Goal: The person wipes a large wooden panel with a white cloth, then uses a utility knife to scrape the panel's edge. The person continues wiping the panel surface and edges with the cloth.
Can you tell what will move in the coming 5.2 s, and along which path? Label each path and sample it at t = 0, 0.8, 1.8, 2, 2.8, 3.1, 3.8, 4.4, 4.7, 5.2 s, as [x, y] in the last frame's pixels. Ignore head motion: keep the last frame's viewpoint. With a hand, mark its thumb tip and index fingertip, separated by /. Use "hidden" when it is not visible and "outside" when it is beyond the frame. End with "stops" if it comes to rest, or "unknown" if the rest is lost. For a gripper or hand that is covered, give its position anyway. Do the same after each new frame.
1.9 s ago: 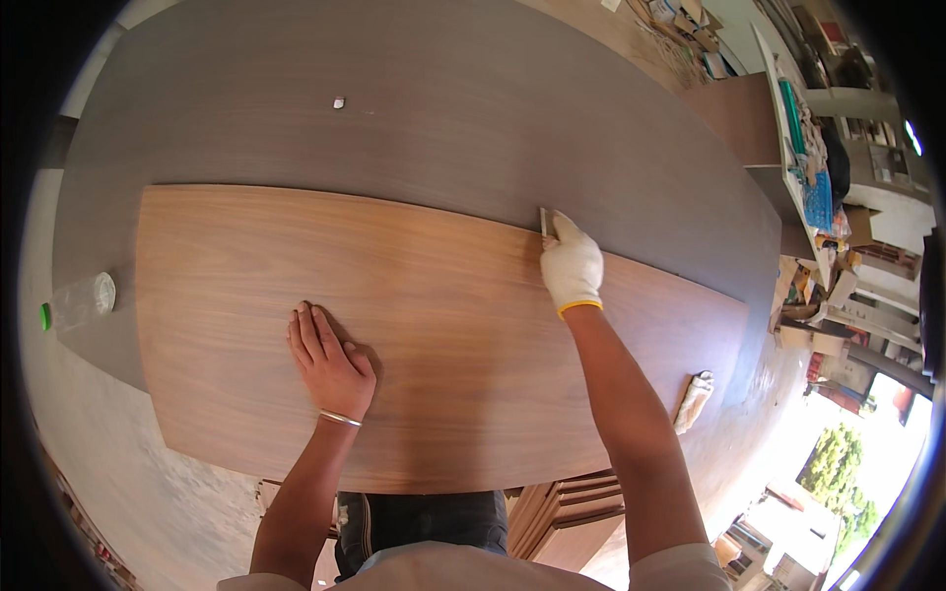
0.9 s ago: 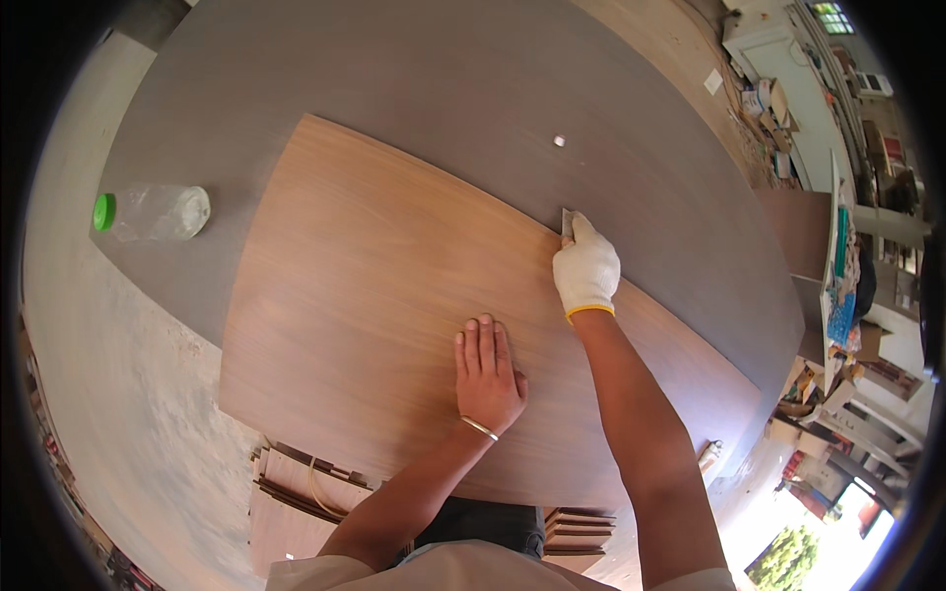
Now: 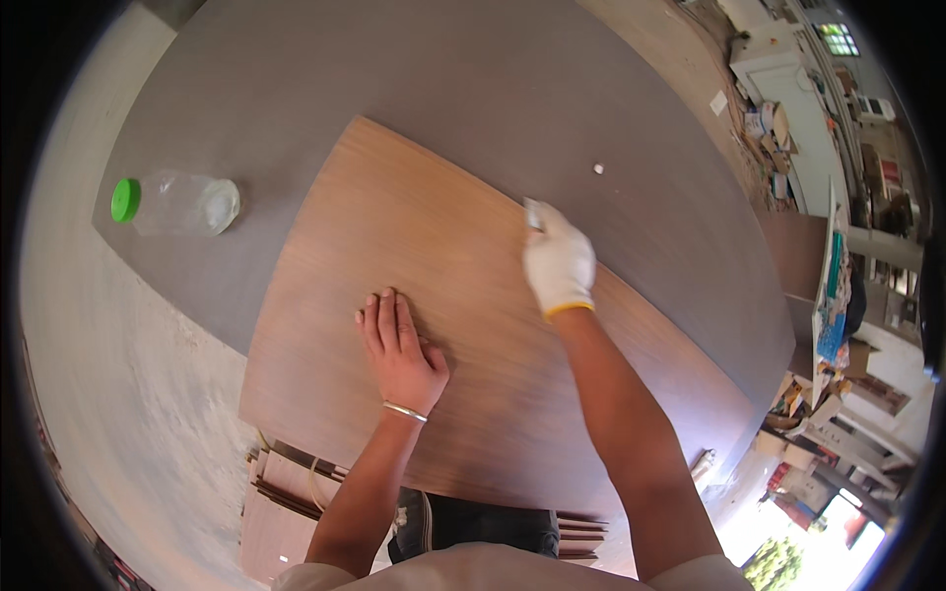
utility knife with taped handle: [532, 217] [682, 373] [701, 338] [702, 342] [680, 351] [679, 339] [680, 337] [686, 306] [714, 292] [714, 292]
left hand: [418, 343]/[400, 296] [552, 256]/[548, 219] [659, 309]/[656, 311] [662, 318]/[659, 322] [667, 327]/[668, 330] [667, 316]/[669, 316] [511, 128]/[506, 116] [598, 191]/[600, 187] [658, 309]/[653, 303] [660, 326]/[663, 325]
right hand: [536, 228]/[537, 206] [684, 381]/[703, 359] [703, 343]/[714, 320] [705, 343]/[716, 322] [677, 361]/[691, 337] [675, 352]/[687, 330] [683, 351]/[692, 326] [692, 307]/[690, 285] [711, 325]/[715, 302] [682, 363]/[686, 347]

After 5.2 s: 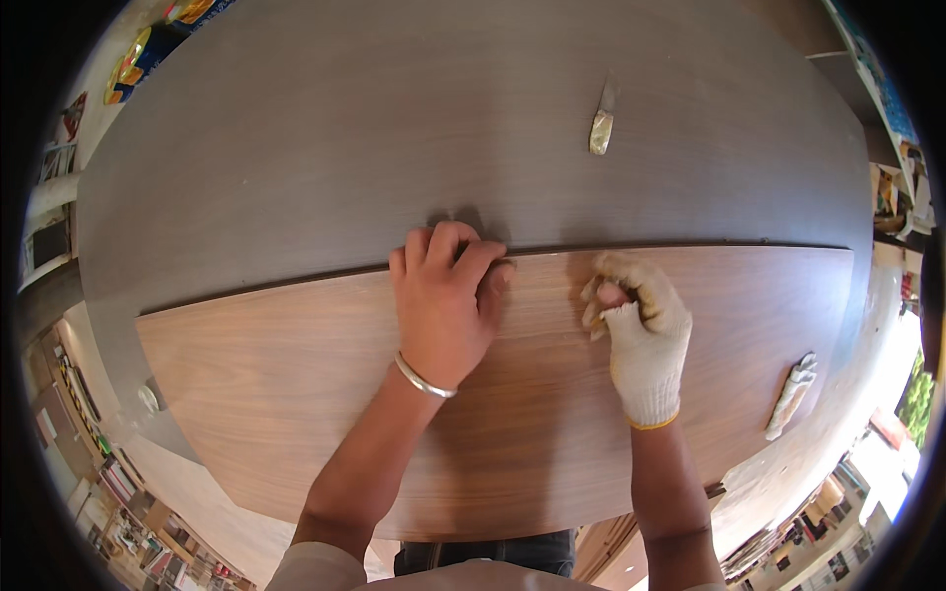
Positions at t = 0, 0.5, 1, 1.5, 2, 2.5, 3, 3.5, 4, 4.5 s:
left hand: [501, 265]/[498, 264] [501, 212]/[481, 239] [493, 193]/[475, 224] [488, 188]/[472, 218] stops
right hand: [609, 300]/[596, 267] [604, 263]/[573, 239] [586, 266]/[558, 247] [605, 251]/[576, 232] [591, 261]/[584, 256] [601, 256]/[589, 233] [591, 265]/[581, 252] [585, 256]/[587, 247] [595, 258]/[584, 251] [601, 261]/[588, 246]

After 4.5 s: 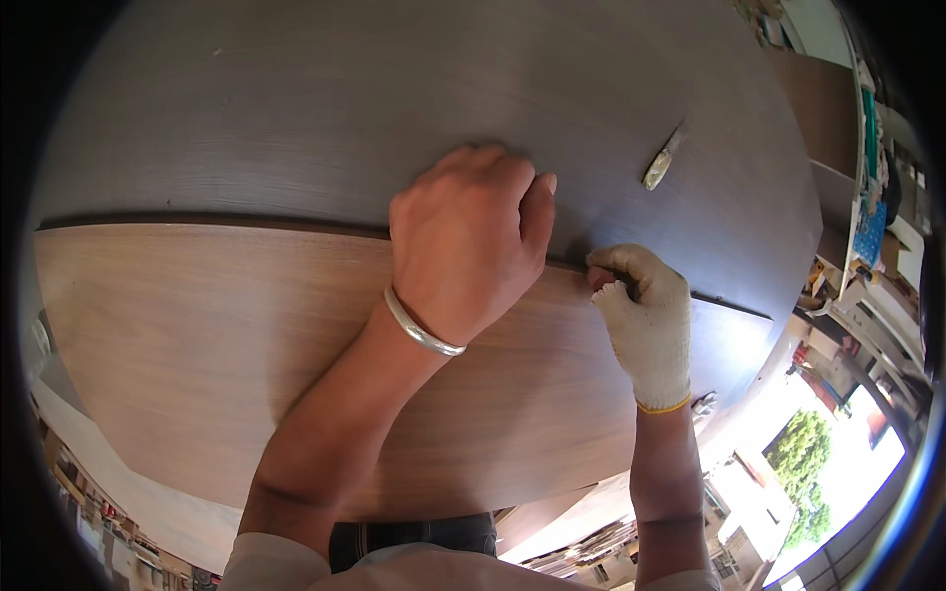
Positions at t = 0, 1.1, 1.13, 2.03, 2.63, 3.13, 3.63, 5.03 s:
left hand: [538, 178]/[507, 206] [535, 176]/[503, 204] [534, 176]/[503, 204] [537, 177]/[505, 205] [531, 180]/[502, 204] [569, 262]/[559, 262] [494, 243]/[481, 245] [306, 211]/[290, 221]
right hand: [607, 285]/[596, 265] [605, 291]/[594, 268] [604, 290]/[593, 268] [613, 280]/[608, 268] [524, 333]/[518, 304] [584, 371]/[597, 355] [577, 366]/[591, 355] [602, 357]/[602, 345]

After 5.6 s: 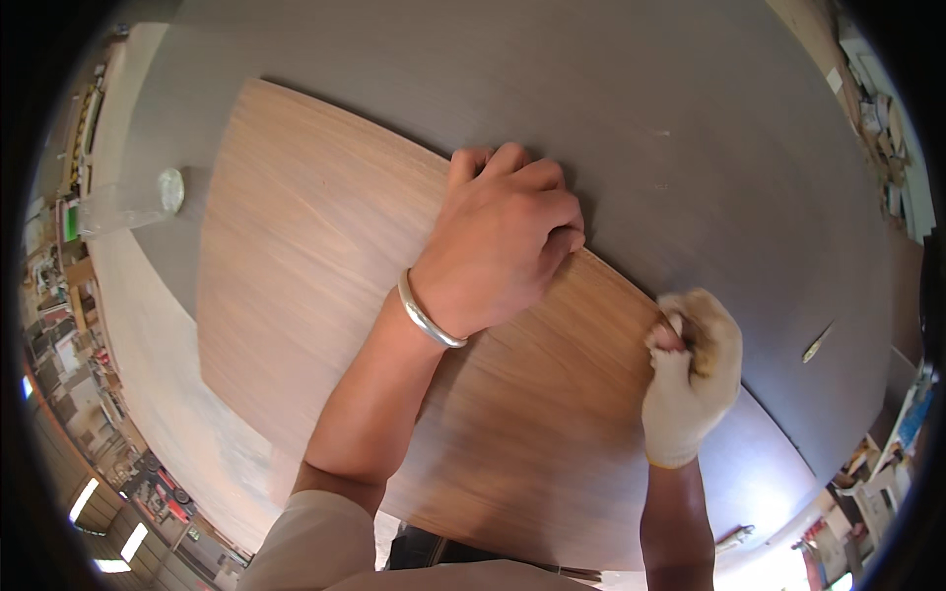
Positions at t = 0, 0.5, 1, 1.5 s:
small white block: [676, 322] [610, 254] [595, 253] hidden
left hand: [562, 237]/[562, 238] [526, 160]/[523, 166] [528, 155]/[521, 168] [523, 152]/[514, 163]
right hand: [665, 341]/[680, 297] [624, 275]/[609, 236] [616, 281]/[595, 240] [641, 257]/[632, 230]

